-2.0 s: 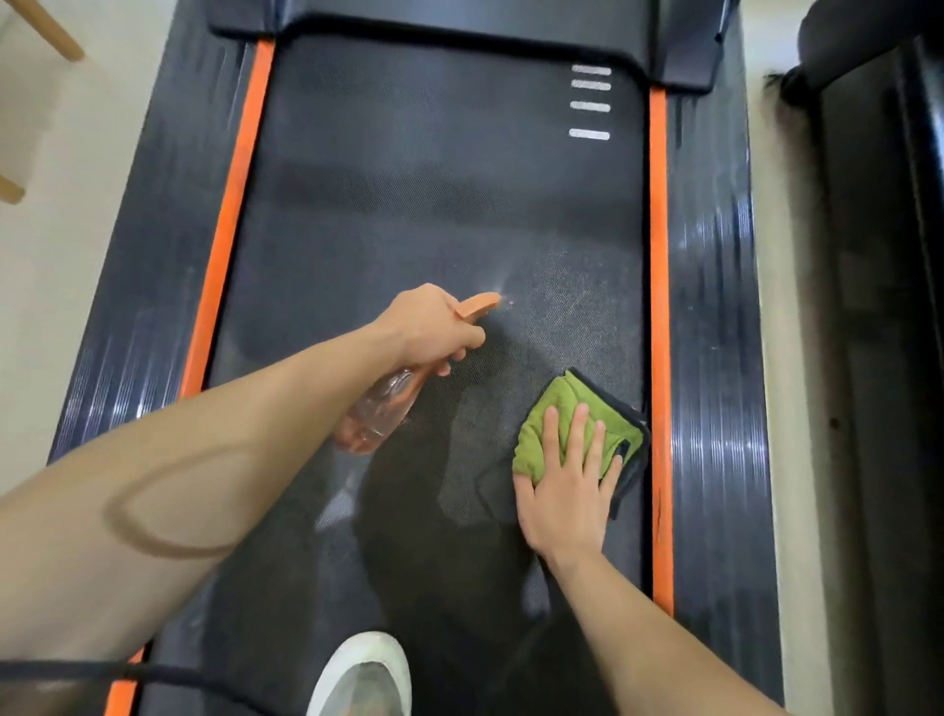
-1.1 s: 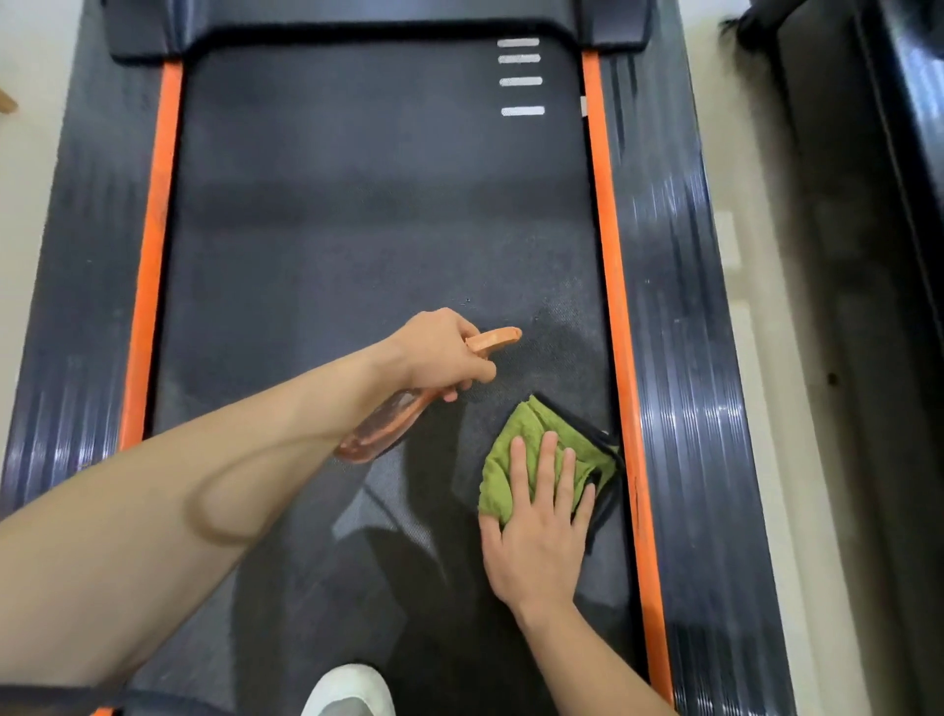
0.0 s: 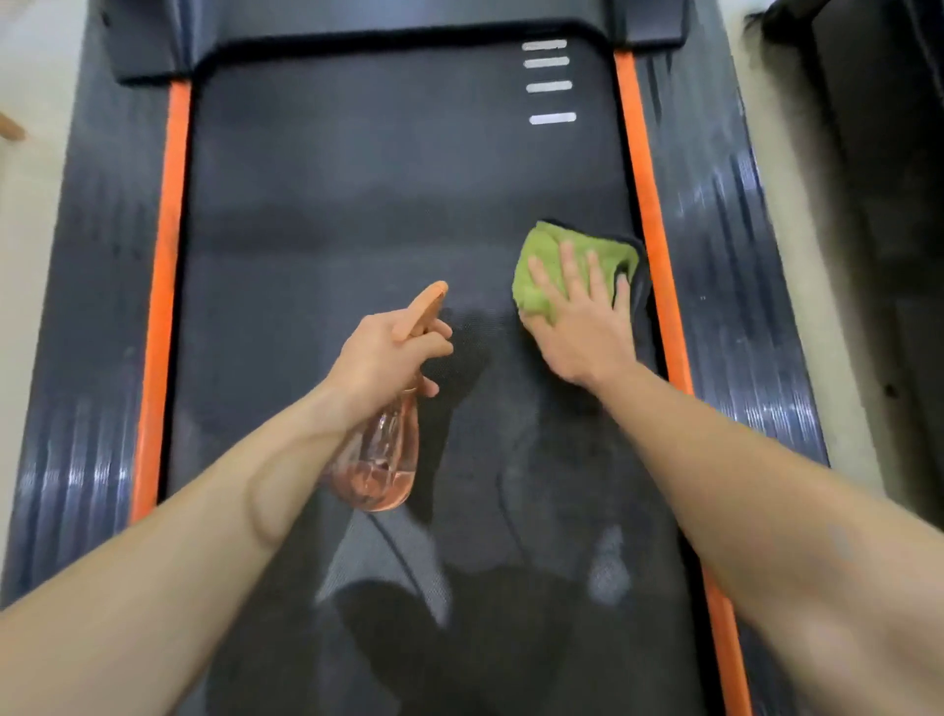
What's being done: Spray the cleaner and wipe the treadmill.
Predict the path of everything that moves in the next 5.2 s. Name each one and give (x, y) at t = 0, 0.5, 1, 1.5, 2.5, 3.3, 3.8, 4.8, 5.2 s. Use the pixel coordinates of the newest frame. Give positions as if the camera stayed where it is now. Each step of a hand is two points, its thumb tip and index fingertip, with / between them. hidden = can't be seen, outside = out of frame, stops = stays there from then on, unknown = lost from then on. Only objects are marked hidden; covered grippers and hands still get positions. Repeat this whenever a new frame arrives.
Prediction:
orange translucent spray bottle: (391, 410) (337, 445) (428, 490) (456, 495) (469, 564) (444, 590) (389, 552) (314, 625) (305, 647)
green cloth with black trim: (577, 278) (527, 303) (592, 561) (588, 564) (581, 631) (573, 676) (615, 407) (558, 670) (556, 671)
left hand: (450, 341)/(459, 297) (402, 380)/(402, 374) (503, 455)/(511, 449) (533, 473)/(535, 467) (562, 567)/(552, 550) (529, 574)/(520, 576) (471, 497)/(472, 496) (406, 579)/(398, 581) (397, 604)/(378, 612)
right hand: (527, 313)/(534, 261) (499, 352)/(488, 295) (528, 622)/(551, 541) (524, 639)/(546, 546) (500, 681)/(544, 601) (493, 715)/(543, 644) (560, 451)/(578, 389) outside/(526, 647) outside/(528, 645)

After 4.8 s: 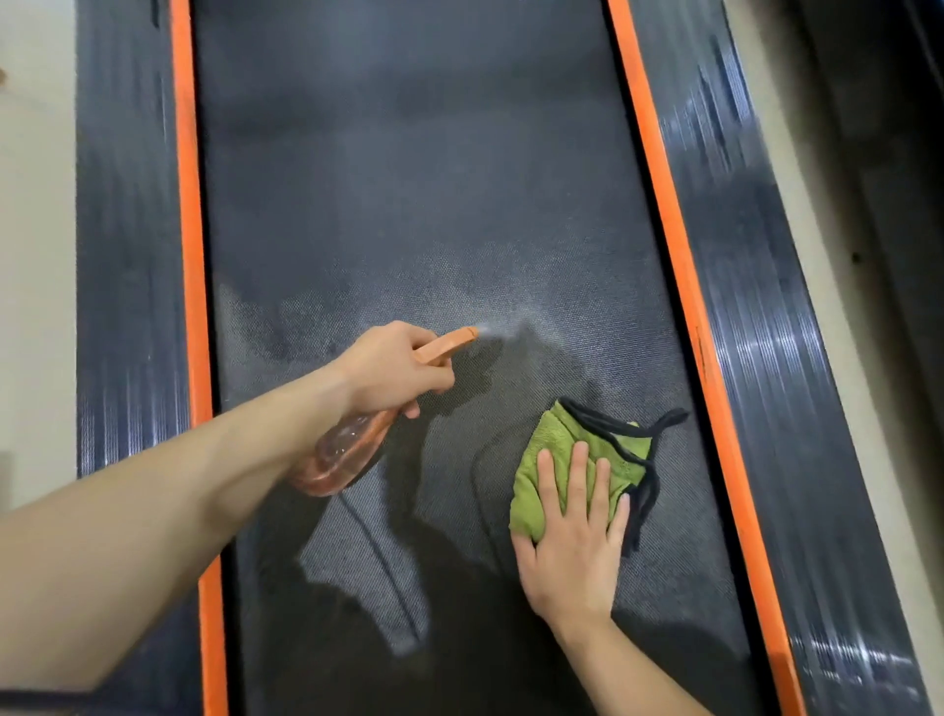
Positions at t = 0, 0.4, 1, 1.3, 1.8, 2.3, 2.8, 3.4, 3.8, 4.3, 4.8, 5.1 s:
orange translucent spray bottle: (372, 418) (367, 433) (356, 436) (297, 417) (310, 431) (301, 461) (289, 491) (207, 573) (202, 543) (215, 483) (236, 494) (221, 518)
green cloth with black trim: (581, 469) (579, 469) (580, 460) (537, 266) (499, 275) (527, 505) (519, 492) (448, 473) (414, 319) (371, 339) (434, 347) (444, 436)
left hand: (447, 378)/(440, 382) (442, 399)/(427, 401) (436, 409)/(434, 406) (374, 364)/(378, 351) (381, 378)/(383, 376) (375, 409)/(359, 413) (366, 441)/(355, 450) (286, 495)/(271, 509) (272, 453)/(271, 437) (259, 395)/(264, 388) (287, 412)/(290, 410) (275, 432)/(280, 423)
right hand: (521, 525)/(551, 458) (519, 521)/(553, 455) (521, 509)/(549, 444) (492, 313)/(507, 256) (462, 326)/(463, 271) (500, 584)/(489, 503) (482, 560)/(480, 486) (433, 548)/(409, 480) (380, 377)/(382, 316) (368, 400)/(342, 349) (429, 409)/(403, 353) (422, 514)/(405, 439)

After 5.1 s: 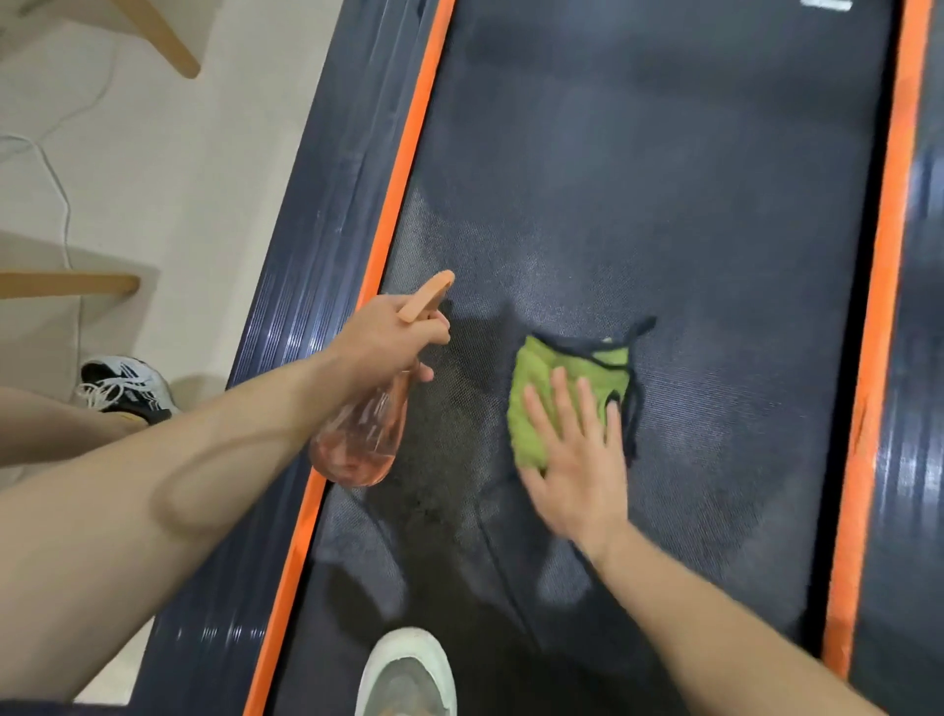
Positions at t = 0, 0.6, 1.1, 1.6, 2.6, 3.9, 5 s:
orange translucent spray bottle: (379, 391) (322, 452) (374, 373) (331, 471) (271, 480) (262, 533) (332, 667)
green cloth with black trim: (571, 402) (527, 394) (529, 379) (535, 280) (461, 288) (483, 468) (526, 597)
left hand: (451, 335)/(450, 330) (385, 382)/(371, 393) (429, 306)/(425, 314) (400, 399)/(394, 399) (312, 402)/(306, 409) (313, 467)/(345, 411) (378, 579)/(377, 598)
right hand: (524, 464)/(532, 391) (485, 447)/(494, 384) (490, 435)/(494, 370) (490, 321)/(506, 267) (435, 349)/(426, 294) (446, 540)/(447, 468) (476, 644)/(503, 573)

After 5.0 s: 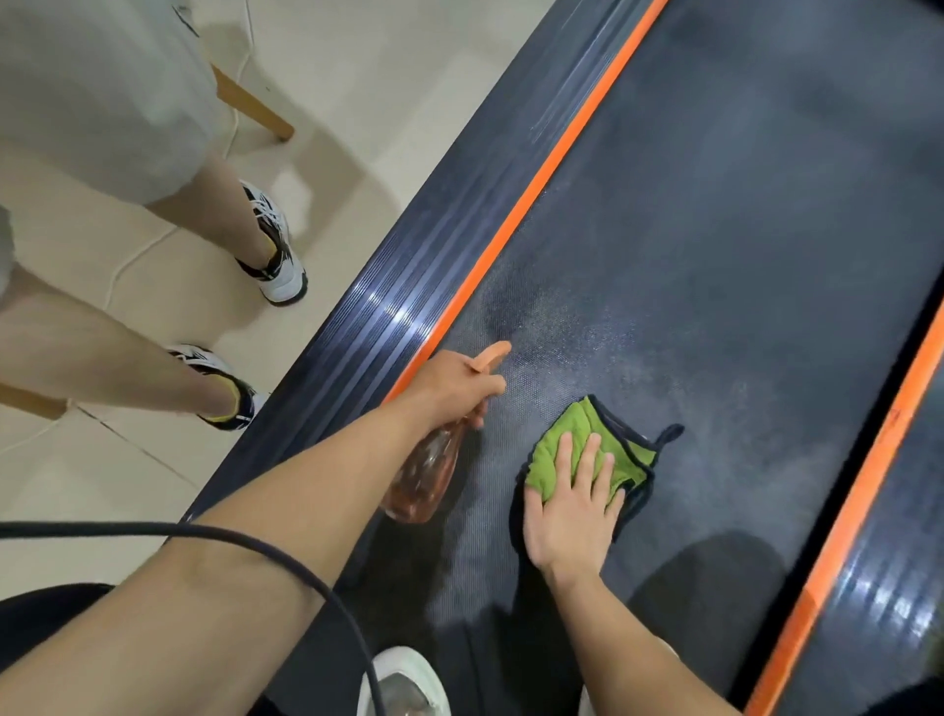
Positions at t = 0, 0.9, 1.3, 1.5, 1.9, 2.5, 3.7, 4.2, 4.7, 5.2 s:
orange translucent spray bottle: (441, 440) (440, 442) (401, 366) (389, 351) (404, 349) (585, 402) (670, 497) (705, 509) (687, 439) (641, 405)
green cloth with black trim: (590, 458) (594, 424) (565, 273) (491, 393) (546, 291) (677, 513) (653, 540) (674, 550) (827, 404) (771, 389)
left hand: (497, 389)/(493, 401) (491, 385)/(493, 382) (456, 321)/(467, 278) (449, 308)/(459, 284) (465, 307)/(471, 279) (662, 397)/(657, 386) (735, 496)/(732, 498) (772, 527)/(764, 518) (779, 442)/(752, 422) (718, 396)/(703, 377)
right hand: (535, 484)/(575, 435) (542, 447)/(575, 401) (513, 304)/(534, 258) (462, 451)/(460, 387) (506, 331)/(518, 277) (625, 544)/(657, 485) (588, 563)/(639, 514) (611, 559)/(667, 522) (762, 407)/(812, 372) (712, 402)/(745, 360)

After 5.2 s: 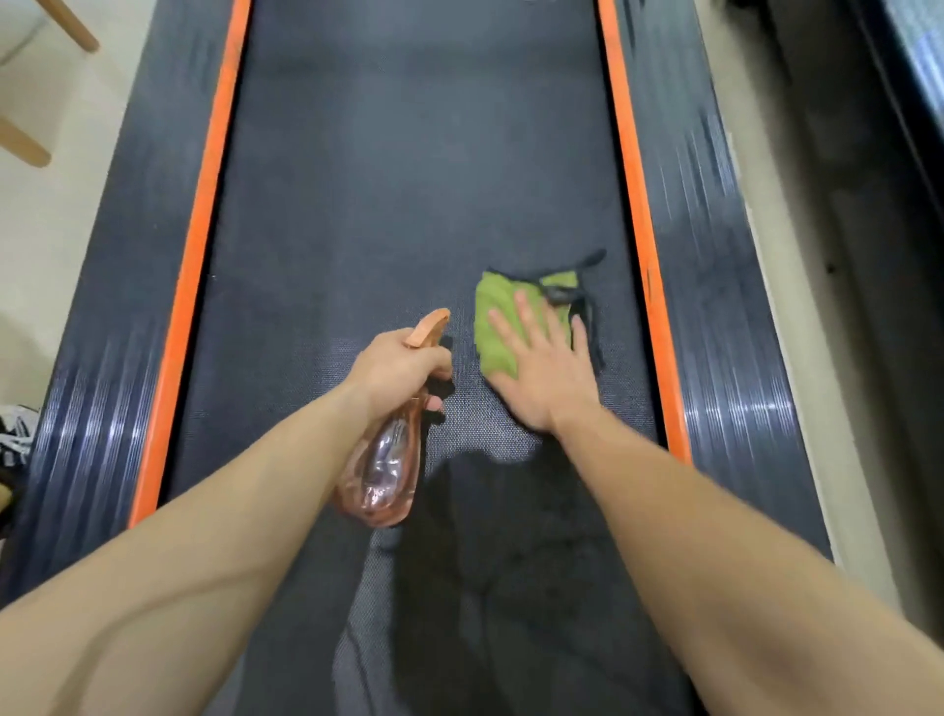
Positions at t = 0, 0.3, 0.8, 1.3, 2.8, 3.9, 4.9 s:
orange translucent spray bottle: (395, 428) (425, 393) (519, 302) (406, 382) (147, 652) outside outside
green cloth with black trim: (531, 325) (579, 392) (576, 395) (577, 391) (341, 474) (401, 590) outside
left hand: (453, 372)/(450, 357) (480, 339)/(482, 341) (574, 262)/(566, 267) (464, 327)/(459, 337) (216, 530)/(227, 498) (223, 710)/outside outside
right hand: (489, 371)/(496, 313) (522, 443)/(554, 382) (519, 443)/(553, 377) (520, 442)/(551, 381) (328, 548)/(296, 489) (358, 676)/(374, 578) outside

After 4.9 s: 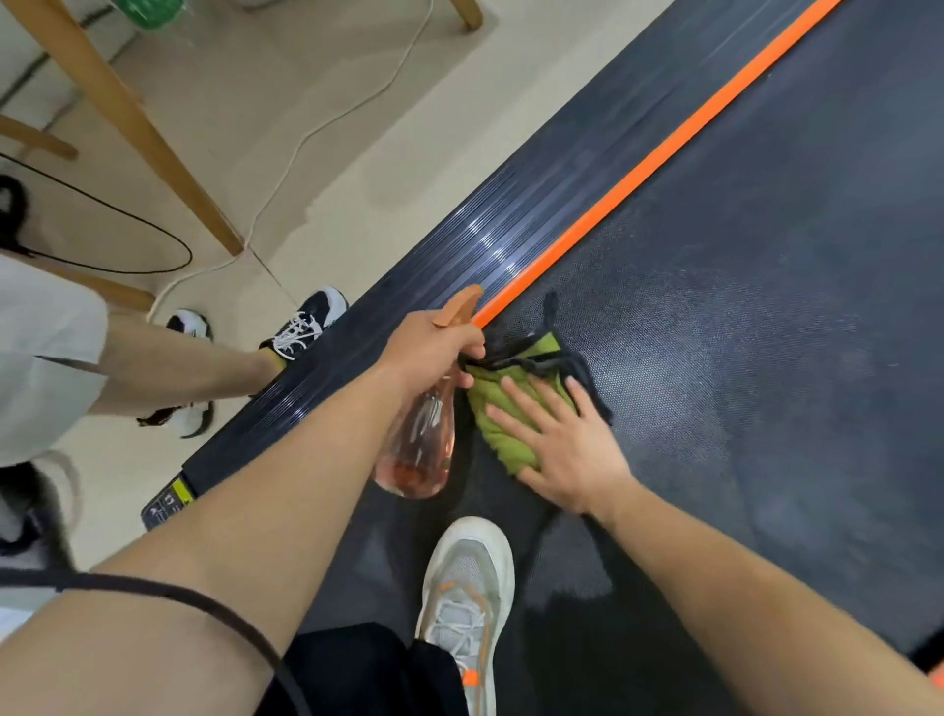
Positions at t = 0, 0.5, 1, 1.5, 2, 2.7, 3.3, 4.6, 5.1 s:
orange translucent spray bottle: (429, 403) (467, 401) (545, 401) (555, 409) (580, 469) (717, 538) (721, 468) (544, 479) (487, 453)
green cloth with black trim: (529, 403) (540, 422) (737, 370) (731, 525) (728, 598) (724, 654) (903, 568) (703, 578) (709, 507)
left hand: (483, 339)/(488, 326) (534, 349)/(529, 351) (631, 341)/(644, 303) (627, 399)/(631, 405) (661, 489)/(660, 490) (796, 571)/(793, 570) (819, 500)/(802, 490) (622, 481)/(610, 483) (561, 436)/(554, 440)
right hand: (520, 478)/(497, 414) (521, 489)/(504, 424) (622, 395)/(714, 337) (613, 481)/(737, 499) (625, 548)/(735, 566) (631, 602)/(732, 633) (818, 518)/(925, 517) (628, 547)/(696, 529) (638, 481)/(699, 459)

